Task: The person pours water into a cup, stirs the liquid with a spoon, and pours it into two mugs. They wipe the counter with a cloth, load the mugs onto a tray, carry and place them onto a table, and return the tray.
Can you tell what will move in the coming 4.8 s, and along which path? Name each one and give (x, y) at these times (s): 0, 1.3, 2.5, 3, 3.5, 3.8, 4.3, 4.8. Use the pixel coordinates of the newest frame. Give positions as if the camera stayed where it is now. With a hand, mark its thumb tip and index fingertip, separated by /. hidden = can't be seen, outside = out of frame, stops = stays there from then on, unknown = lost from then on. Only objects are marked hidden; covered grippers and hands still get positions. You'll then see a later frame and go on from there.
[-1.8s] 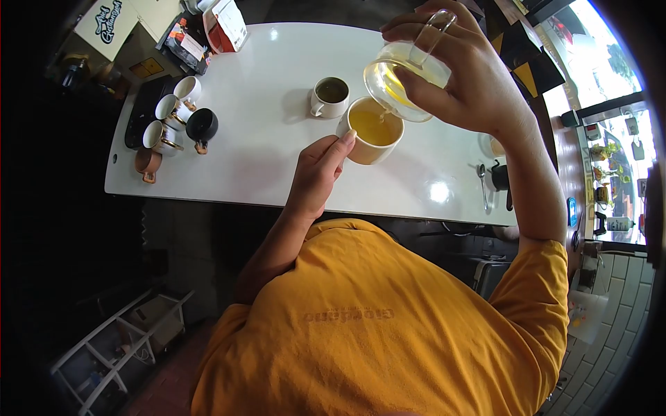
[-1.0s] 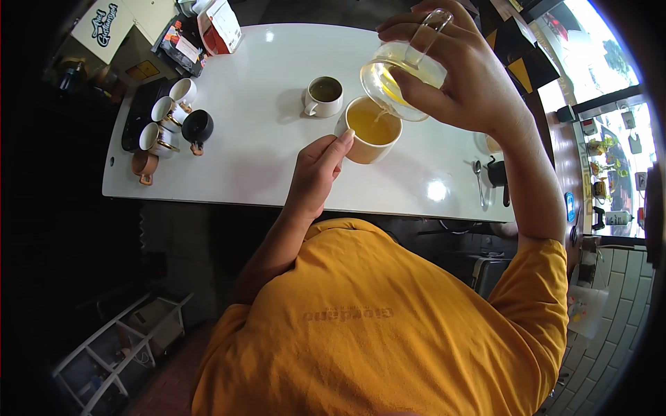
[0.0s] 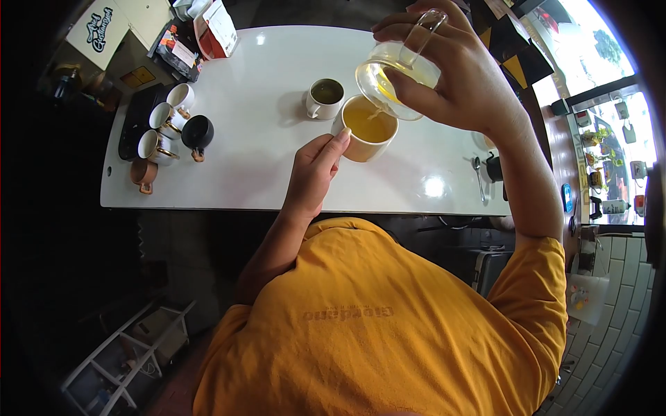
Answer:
clear glass pitcher: (398, 79) (376, 61) hidden (330, 67) (328, 66) (329, 66) (332, 67) (345, 58)
white mug of yellow tea: (366, 129) (304, 122) (271, 131) (270, 131) (269, 132) (270, 131) (276, 131) (281, 128)
left hand: (344, 135)/(342, 157) (278, 139)/(283, 158) (249, 148)/(256, 169) (249, 151)/(258, 163) (248, 147)/(255, 169) (248, 150)/(257, 162) (254, 148)/(261, 162) (259, 146)/(265, 162)
right hand: (391, 77)/(390, 43) (380, 44)/(382, 41) unknown

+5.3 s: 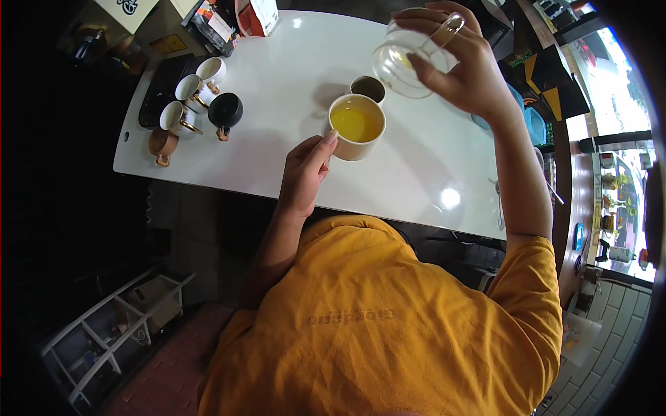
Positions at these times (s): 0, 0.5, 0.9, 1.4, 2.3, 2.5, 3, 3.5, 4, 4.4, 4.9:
clear glass pitcher: (410, 62) (403, 81) (435, 85) (474, 100) (499, 171) (495, 168) (490, 156) stops
white mug of yellow tea: (356, 127) (376, 134) (391, 135) (419, 147) (427, 139) (428, 135) (427, 129) stops
left hand: (330, 136)/(334, 154) (356, 136)/(358, 152) (369, 138)/(369, 157) (402, 145)/(398, 166) (415, 141)/(413, 154) (419, 135)/(415, 149) (419, 130)/(415, 144) (417, 131)/(414, 145) (416, 133)/(412, 147) (415, 139)/(407, 139) (480, 220)/(477, 216)
right hand: (412, 62)/(409, 26) (417, 121)/(387, 89) (445, 128)/(424, 89) (478, 146)/(475, 102) (521, 171)/(514, 167) (518, 170)/(513, 166) (513, 158)/(508, 153) (517, 159)/(504, 155) (510, 175)/(502, 170) (500, 226)/(494, 220) (499, 318)/(495, 316)

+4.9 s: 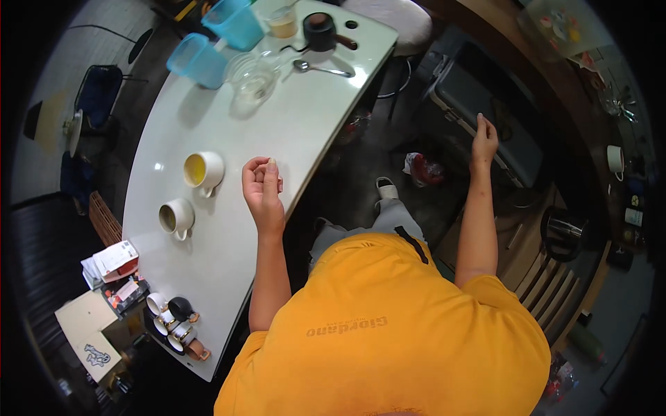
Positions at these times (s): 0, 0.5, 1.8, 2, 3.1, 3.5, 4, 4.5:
olive green cloth: (502, 121) (500, 105) (260, 118) (236, 126) (272, 115) (451, 88) (497, 103) (492, 112)
left hand: (271, 163)/(268, 161) (391, 121)/(387, 120) (200, 250)/(204, 247) (196, 248)/(201, 244) (239, 220)/(244, 217) (331, 152)/(334, 151) (385, 125)/(386, 125) (297, 204)/(300, 200)
right hand: (481, 115)/(479, 116) (495, 109)/(503, 101) (287, 121)/(291, 107) (264, 129)/(265, 118) (306, 115)/(297, 108) (453, 97)/(454, 88) (491, 124)/(494, 121) (413, 99)/(414, 95)

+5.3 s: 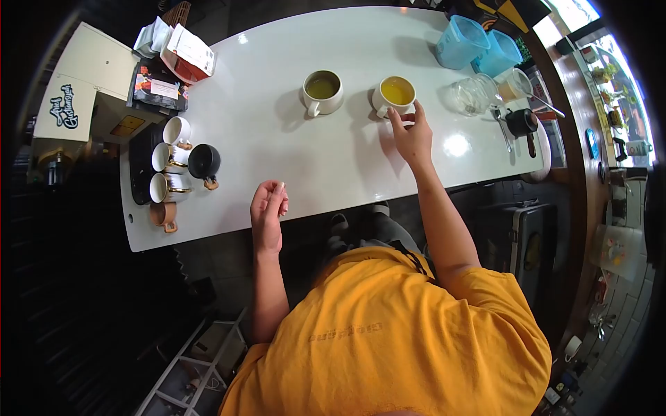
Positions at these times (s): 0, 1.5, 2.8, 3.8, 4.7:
white mug of yellow tea: (394, 97) (383, 75) stops
round dark serving tray: hidden outside (337, 410) (314, 411) (299, 211)
left hand: (280, 186)/(284, 187) (316, 345)/(317, 343) unknown
right hand: (390, 113)/(417, 103) (307, 222)/(310, 214) (320, 381)/(314, 377) (331, 354)/(323, 351) (370, 161)/(356, 146)

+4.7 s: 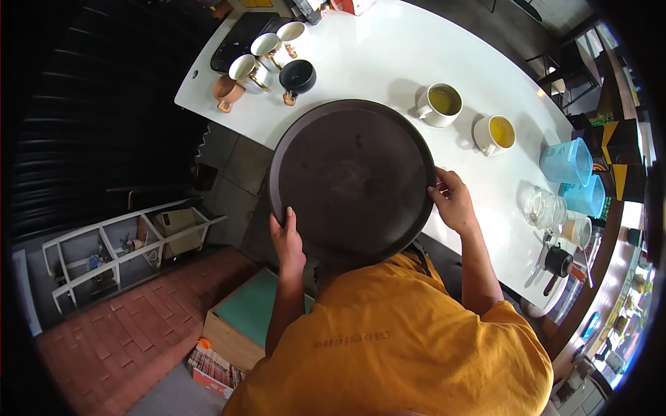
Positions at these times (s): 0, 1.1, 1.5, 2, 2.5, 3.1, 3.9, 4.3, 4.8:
white mug of yellow tea: (494, 134) (494, 134) (494, 134) (494, 134) (494, 134) (494, 134) (478, 141) (390, 160) (357, 169)
white mug of green tea: (439, 105) (435, 106) (437, 105) (389, 114) (356, 124) (376, 117) stops
round dark serving tray: (352, 182) (332, 175) (333, 175) (339, 173) (344, 171) (359, 165) (378, 156) (375, 156) (371, 155)
left hand: (288, 208)/(283, 202) (271, 186)/(282, 179) (274, 190)/(284, 188) (280, 185)/(290, 194) (283, 183)/(294, 191) (293, 181)/(300, 192) (315, 176)/(321, 189) stops
right hand: (434, 190)/(433, 169) (416, 110)/(414, 114) (433, 108)/(419, 110) (405, 125)/(393, 134) (377, 131)/(371, 140) (491, 151)/(491, 157) (483, 166)/(467, 171) (404, 184)/(395, 195) (371, 190)/(370, 201)

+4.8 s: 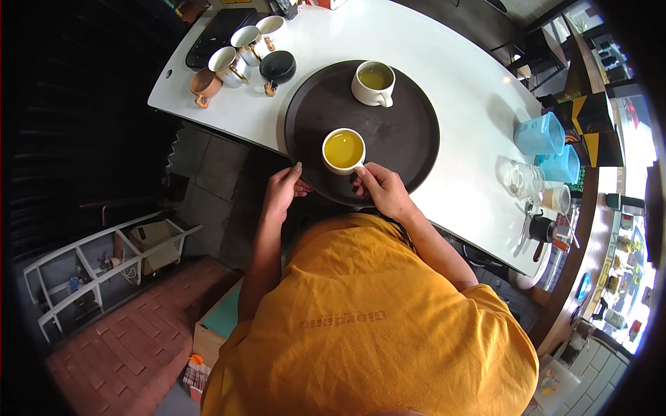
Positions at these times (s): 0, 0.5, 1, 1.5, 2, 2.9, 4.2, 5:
white mug of yellow tea: (343, 152) (345, 153) (343, 154) (316, 176) (167, 255) (77, 198) (110, 30) outside
white mug of green tea: (374, 83) (384, 78) (378, 77) (332, 94) (110, 257) (49, 154) hidden hidden
round dark serving tray: (361, 133) (363, 133) (361, 133) (339, 154) (188, 241) (92, 172) (117, 32) outside
left hand: (299, 164)/(305, 177) (298, 164)/(306, 174) (313, 171)/(300, 179) (274, 196)/(271, 193) (150, 264)/(151, 253) (82, 214)/(81, 208) (111, 30)/(116, 25) outside
right hand: (362, 170)/(360, 182) (418, 98)/(426, 88) (415, 89)/(414, 81) (416, 101)/(414, 94) (232, 167)/(242, 155) (105, 119)/(108, 120) (127, 27)/(135, 27) outside

